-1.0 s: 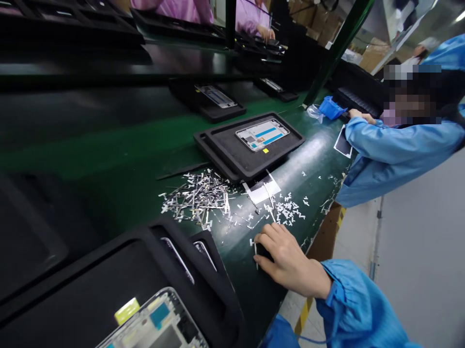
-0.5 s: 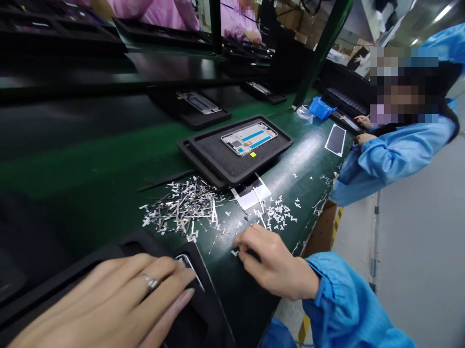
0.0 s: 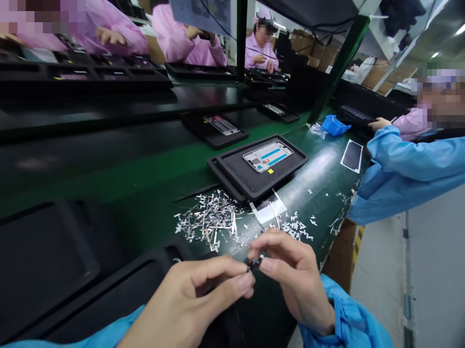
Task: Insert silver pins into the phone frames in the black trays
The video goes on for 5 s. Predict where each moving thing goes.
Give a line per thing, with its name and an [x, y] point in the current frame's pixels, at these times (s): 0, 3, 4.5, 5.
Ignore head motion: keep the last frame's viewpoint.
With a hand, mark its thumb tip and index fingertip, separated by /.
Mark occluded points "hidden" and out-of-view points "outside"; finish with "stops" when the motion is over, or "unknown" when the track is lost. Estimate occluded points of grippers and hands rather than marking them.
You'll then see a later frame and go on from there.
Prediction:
left hand: [256, 277]/[253, 303] outside unknown
right hand: [259, 267]/[252, 255] outside outside outside

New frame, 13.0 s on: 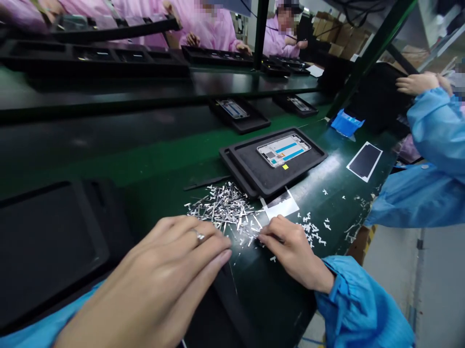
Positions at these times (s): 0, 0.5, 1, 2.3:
thin silver pin: [258, 232] [263, 240] [272, 252] hidden
left hand: [223, 256]/[241, 251] [263, 258]/[289, 244] [263, 250]/[278, 259] outside
right hand: [261, 235]/[262, 246] [273, 244]/[273, 250] [277, 255]/[269, 260] [282, 270]/[273, 258]

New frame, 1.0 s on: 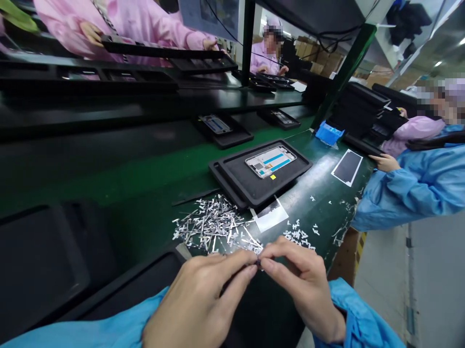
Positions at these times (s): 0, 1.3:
left hand: [249, 259]/[265, 267] outside
right hand: [263, 264]/[255, 269] [269, 278]/[261, 267]

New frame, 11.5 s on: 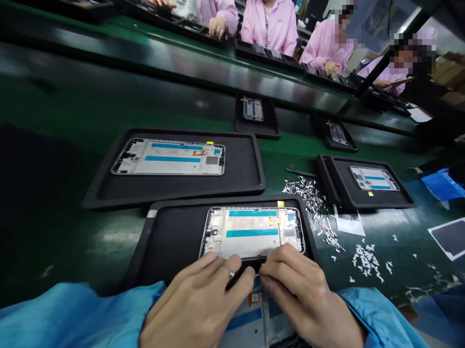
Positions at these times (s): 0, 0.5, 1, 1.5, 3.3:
phone frame with blue strips and yellow tab: [251, 321] [239, 331] stops
right hand: [269, 277]/[258, 286] [275, 271]/[266, 286] [282, 274]/[267, 281] [282, 290]/[259, 271] [262, 286]/[249, 277]

